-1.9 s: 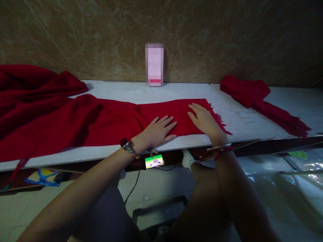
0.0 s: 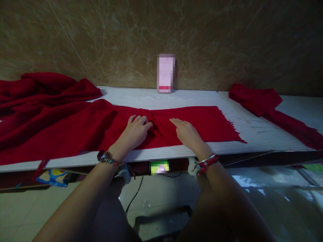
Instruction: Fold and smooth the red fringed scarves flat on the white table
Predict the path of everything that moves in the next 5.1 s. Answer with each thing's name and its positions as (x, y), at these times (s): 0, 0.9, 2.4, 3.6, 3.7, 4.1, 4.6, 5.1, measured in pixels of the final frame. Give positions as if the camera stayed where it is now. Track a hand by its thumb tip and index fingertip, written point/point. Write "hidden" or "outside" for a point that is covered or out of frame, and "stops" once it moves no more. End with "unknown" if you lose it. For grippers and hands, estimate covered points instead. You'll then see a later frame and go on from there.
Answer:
red fringed scarf: (126, 125) (127, 132) (128, 128) (129, 125) (130, 125) (146, 126) (143, 125) (147, 127)
left hand: (145, 128)/(151, 128) (118, 130)/(122, 129) (135, 131)/(142, 126) (146, 133)/(152, 125) (148, 133)/(153, 125) (150, 129)/(154, 120) (140, 126)/(138, 114) (143, 123)/(158, 121)
right hand: (177, 127)/(168, 120) (180, 125)/(175, 117) (183, 131)/(178, 123) (194, 122)/(191, 114) (198, 121)/(195, 114) (214, 121)/(211, 115) (165, 134)/(161, 127) (166, 134)/(160, 132)

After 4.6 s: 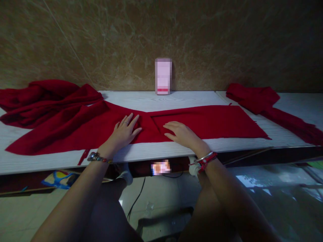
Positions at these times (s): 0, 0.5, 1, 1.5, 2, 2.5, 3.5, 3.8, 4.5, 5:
left hand: (140, 127)/(138, 116) (142, 124)/(157, 122) (136, 120)/(140, 122) (125, 109)/(129, 106) (118, 119)/(123, 119) (117, 118)/(124, 115) (111, 125)/(118, 119) (100, 116)/(102, 111) (96, 122)/(99, 114) (120, 137)/(130, 125)
right hand: (164, 134)/(161, 127) (165, 134)/(159, 132) (167, 131)/(160, 130) (168, 130)/(161, 127) (167, 132)/(159, 131) (167, 132)/(160, 131) (168, 132)/(159, 131) (168, 133)/(158, 130) (173, 128)/(163, 125) (172, 135)/(162, 133)

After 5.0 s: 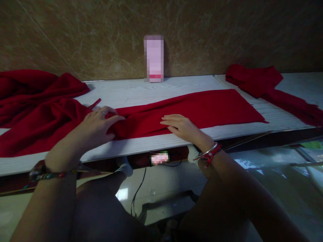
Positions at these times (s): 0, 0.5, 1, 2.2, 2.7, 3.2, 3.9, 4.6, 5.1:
left hand: (112, 131)/(122, 117) (116, 136)/(137, 126) (125, 131)/(147, 128) (166, 129)/(168, 118) (164, 131)/(166, 120) (165, 131)/(166, 120) (165, 133)/(166, 120) (168, 131)/(170, 120) (170, 130)/(171, 118)
right hand: (167, 125)/(157, 124) (171, 129)/(160, 122) (186, 129)/(174, 123) (189, 122)/(183, 114) (189, 131)/(183, 121) (192, 125)/(179, 121) (199, 125)/(191, 128) (198, 128)/(193, 130) (189, 129)/(184, 118)

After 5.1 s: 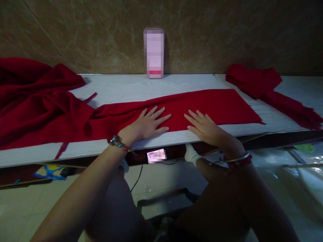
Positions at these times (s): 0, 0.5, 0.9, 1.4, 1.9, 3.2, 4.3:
left hand: (168, 128)/(169, 116) (167, 126)/(164, 112) (165, 126)/(162, 111) (159, 126)/(155, 112) (156, 129)/(152, 114) (151, 124)/(149, 112) (149, 102)/(150, 100)
right hand: (187, 127)/(183, 116) (179, 121)/(176, 110) (175, 117)/(174, 104) (175, 120)/(173, 110) (169, 113)/(167, 102) (157, 117)/(156, 107) (159, 119)/(159, 109)

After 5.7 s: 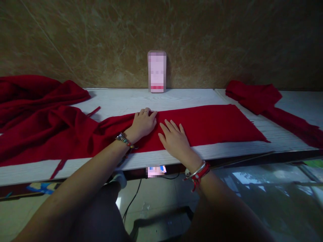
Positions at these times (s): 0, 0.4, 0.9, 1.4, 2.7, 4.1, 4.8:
left hand: (155, 118)/(155, 113) (156, 120)/(153, 112) (156, 120)/(156, 112) (156, 119)/(153, 112) (155, 119)/(153, 111) (166, 125)/(164, 116) (167, 125)/(166, 116)
right hand: (159, 133)/(159, 123) (164, 126)/(162, 117) (163, 120)/(163, 112) (181, 115)/(184, 109) (176, 130)/(176, 119) (186, 127)/(184, 116) (221, 119)/(221, 114)

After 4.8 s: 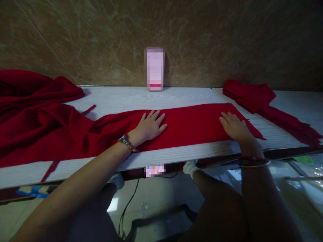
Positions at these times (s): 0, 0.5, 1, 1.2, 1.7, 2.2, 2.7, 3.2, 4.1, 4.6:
red fringed scarf: (133, 130) (134, 131) (136, 132) (134, 132) (136, 131) (136, 132) (137, 131) (136, 132) (150, 131) (152, 130)
right hand: (218, 118)/(218, 113) (188, 120)/(185, 112) (223, 108)/(219, 103) (211, 123)/(205, 115) (226, 119)/(222, 111) (172, 128)/(170, 119) (172, 128)/(171, 119) (172, 128)/(170, 119) (211, 123)/(209, 117) (189, 143)/(179, 134)

